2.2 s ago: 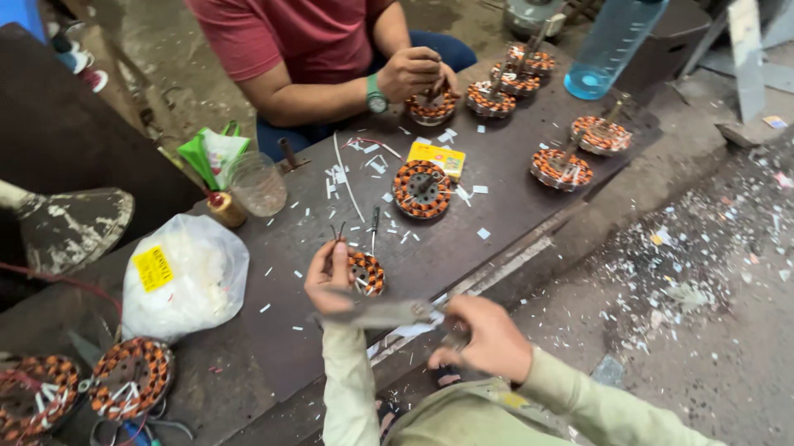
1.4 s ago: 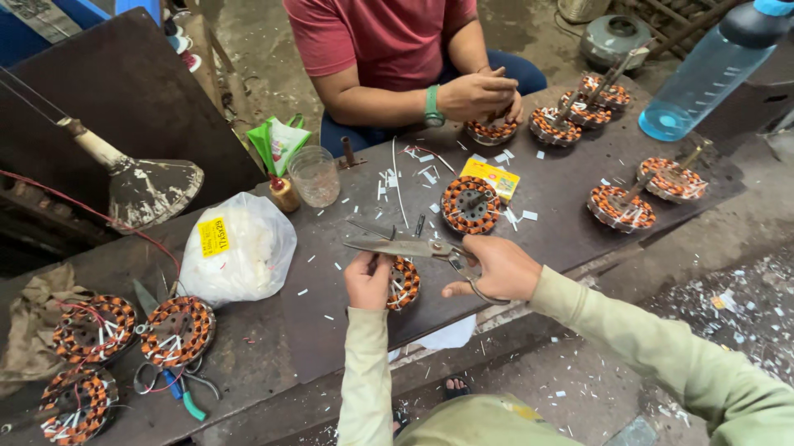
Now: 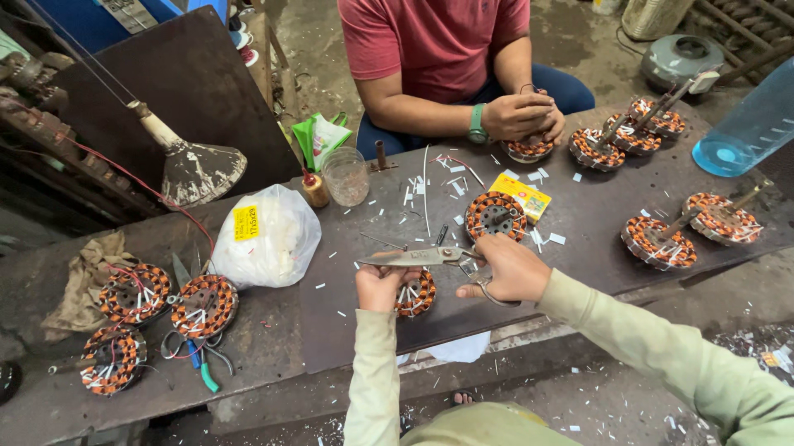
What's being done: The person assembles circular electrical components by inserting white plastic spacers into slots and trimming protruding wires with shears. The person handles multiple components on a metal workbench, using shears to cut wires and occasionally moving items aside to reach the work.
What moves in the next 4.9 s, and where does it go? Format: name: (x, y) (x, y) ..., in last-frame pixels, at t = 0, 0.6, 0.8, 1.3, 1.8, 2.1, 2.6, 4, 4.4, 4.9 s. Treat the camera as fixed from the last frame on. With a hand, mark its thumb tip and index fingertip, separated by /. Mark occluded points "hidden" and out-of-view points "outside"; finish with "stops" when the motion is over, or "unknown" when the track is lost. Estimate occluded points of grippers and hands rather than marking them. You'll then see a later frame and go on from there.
large metal shears: (444, 256) (445, 256) (447, 257) (454, 256) (457, 254) (431, 242) (451, 250) (443, 255) (429, 249) (431, 246)
left hand: (402, 263)/(400, 254) (400, 259)/(397, 249) (394, 262)/(389, 247) (404, 258)/(403, 248) (391, 254)/(392, 247) stops
right hand: (461, 299)/(486, 266) (455, 297)/(486, 268) (459, 298)/(488, 268) (463, 293)/(482, 270) (460, 293)/(484, 275) (445, 283)/(473, 255) (467, 296)/(494, 262) (466, 300)/(483, 259) (450, 299)/(468, 252) (449, 293)/(471, 253)

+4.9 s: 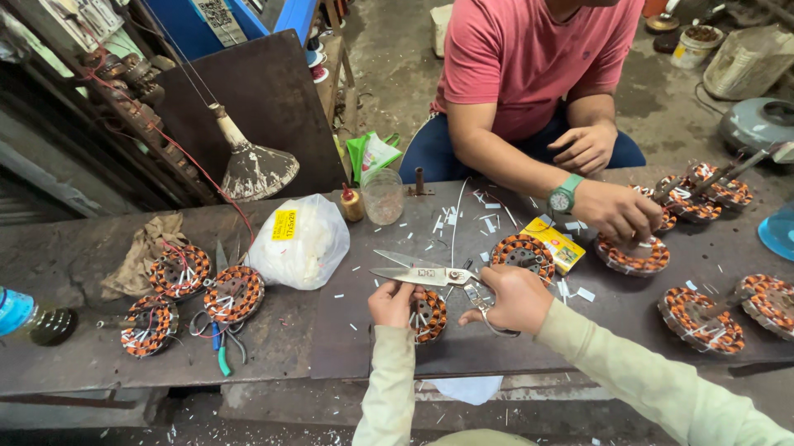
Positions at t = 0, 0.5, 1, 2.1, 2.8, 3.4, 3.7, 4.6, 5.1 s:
large metal shears: (453, 276) (445, 275) (453, 274) (484, 302) stops
left hand: (411, 276)/(415, 277) (414, 281)/(416, 279) (409, 280)/(410, 274) (419, 306)/(419, 297) (403, 317)/(411, 325) (411, 330)/(411, 326) (410, 340)/(403, 325) (408, 342)/(411, 330) (415, 340)/(412, 332)
right hand: (463, 326)/(492, 290) (457, 328)/(480, 282) (457, 312)/(484, 294) (429, 305)/(419, 305) (420, 318)/(423, 312) (419, 328)/(422, 324) (424, 331)/(425, 329) (429, 335)/(430, 334) (431, 336)/(432, 336)

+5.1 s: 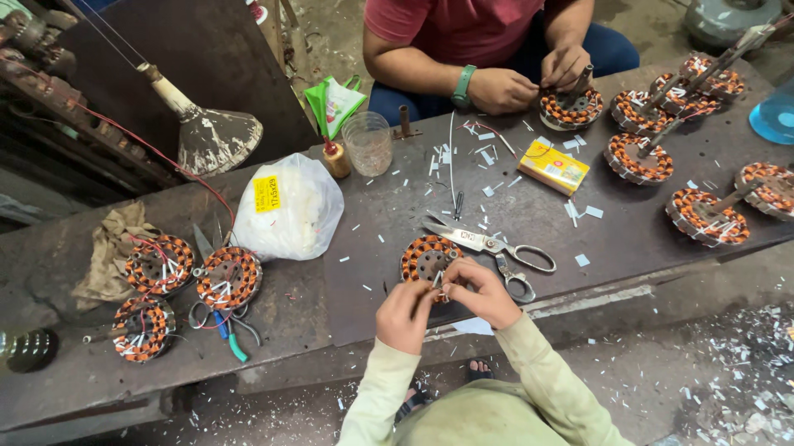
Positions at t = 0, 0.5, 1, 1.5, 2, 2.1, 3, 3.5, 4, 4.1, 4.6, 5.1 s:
round copper-wound stator with red leads: (228, 278) (228, 278) (228, 278) (216, 274) (257, 288) (256, 295) (260, 302) (270, 313) (255, 306) (256, 304) (242, 308) (253, 299)
left hand: (432, 297)/(427, 289) (436, 299)/(433, 288) (438, 290)/(444, 297) (220, 272)/(188, 272) (245, 287)/(245, 283) (250, 289)/(248, 286) (269, 310)/(252, 302) (275, 328)/(259, 318) (269, 320)/(259, 312) (269, 320)/(262, 314) (266, 335)/(264, 318) (228, 307)/(228, 299)
right hand: (447, 290)/(448, 289) (448, 287)/(448, 285) (446, 292)/(446, 288) (473, 282)/(475, 262) (491, 295)/(495, 288) (484, 297)/(488, 290) (325, 327)/(324, 324) (257, 302)/(268, 274) (251, 298)/(246, 285) (248, 301)/(247, 288) (213, 371)/(188, 362) (489, 286)/(486, 268)

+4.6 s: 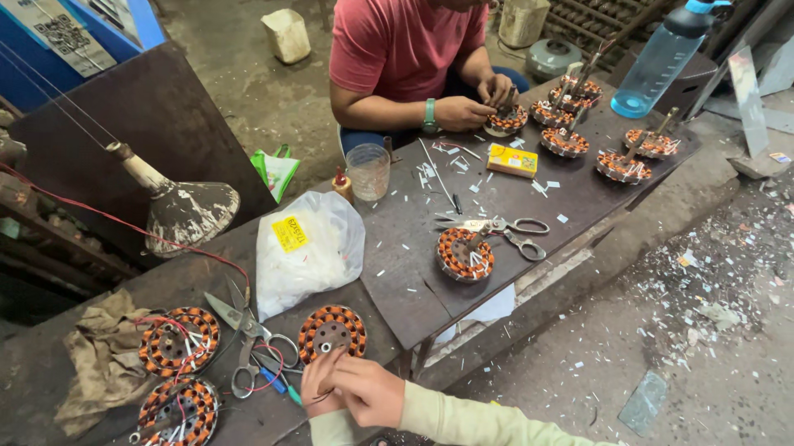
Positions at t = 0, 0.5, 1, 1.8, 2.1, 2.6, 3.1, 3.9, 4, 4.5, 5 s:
large metal shears: (496, 225) (496, 225) (505, 237) (542, 223) (453, 267) (356, 278) (351, 267) (353, 269) (351, 270) (364, 276) (362, 276)
round copper-wound stator with red leads: (331, 337) (336, 327) (346, 327) (332, 331) (332, 332) (332, 335) (332, 331) stops
left hand: (346, 370)/(341, 352) (312, 345)/(308, 338) (316, 319)/(311, 314) (308, 305)/(306, 298) (306, 302)/(301, 294) (310, 296)/(309, 288) (310, 289)/(310, 287) (310, 293)/(306, 284) (311, 293)/(307, 286) (303, 290)/(303, 286) (309, 295)/(307, 283)
right hand: (347, 392)/(325, 388) (536, 243)/(529, 228) (534, 269)/(534, 247) (547, 256)/(558, 259) (472, 304)/(473, 277) (387, 318)/(399, 276) (382, 306)/(392, 262) (382, 300)/(386, 259) (388, 289)/(386, 261) (398, 287)/(403, 273) (385, 304)/(398, 274)

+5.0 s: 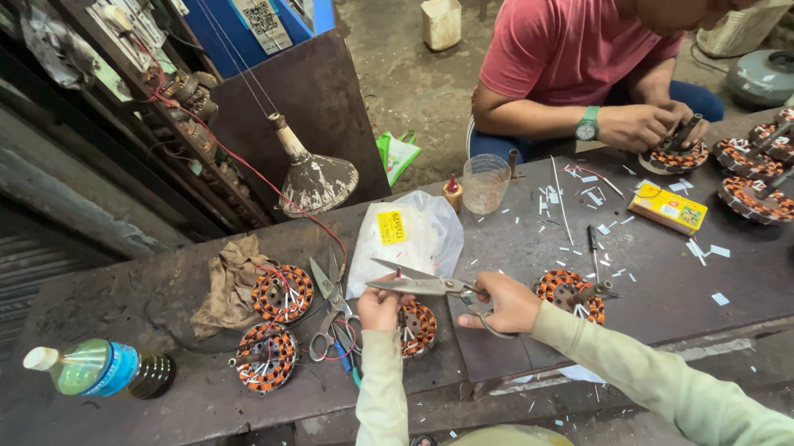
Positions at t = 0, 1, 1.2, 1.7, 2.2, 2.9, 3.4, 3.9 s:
large metal shears: (449, 287) (454, 289) (490, 291) stops
round copper-wound stator with red leads: (409, 327) (413, 328) (414, 323) (413, 325) (428, 324) (417, 321) (416, 321) (410, 325)
left hand: (395, 287)/(396, 276) (407, 286)/(410, 284) (407, 290)/(411, 285) (416, 315)/(421, 310) (423, 325)/(429, 321) (432, 322)/(437, 316) (437, 325)/(439, 319) (439, 328)/(440, 321)
right hand: (463, 324)/(485, 298) (468, 319)/(484, 305) (479, 325)/(493, 334) (455, 326)/(452, 301) (448, 321)/(450, 313) (445, 315)/(450, 314) (448, 319)/(452, 313) (450, 328)/(451, 317)

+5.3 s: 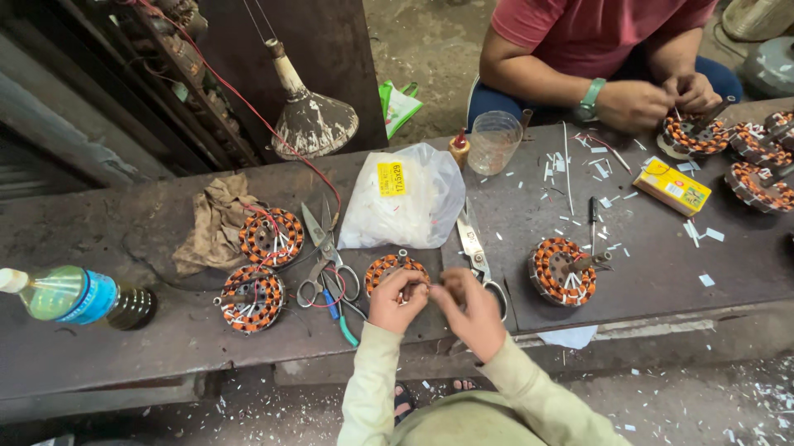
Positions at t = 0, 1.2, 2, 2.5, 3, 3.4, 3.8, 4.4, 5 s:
round copper-wound stator with red leads: (397, 281) (404, 256) (405, 265) (408, 266) (399, 271) (401, 280) stops
left hand: (425, 291)/(424, 282) (429, 268)/(429, 263) (425, 274)/(426, 270) (427, 279)/(428, 275) (428, 287)/(426, 280) (298, 323)/(290, 316) (267, 320)/(244, 311) (262, 307)/(246, 292) (246, 308)/(227, 298)

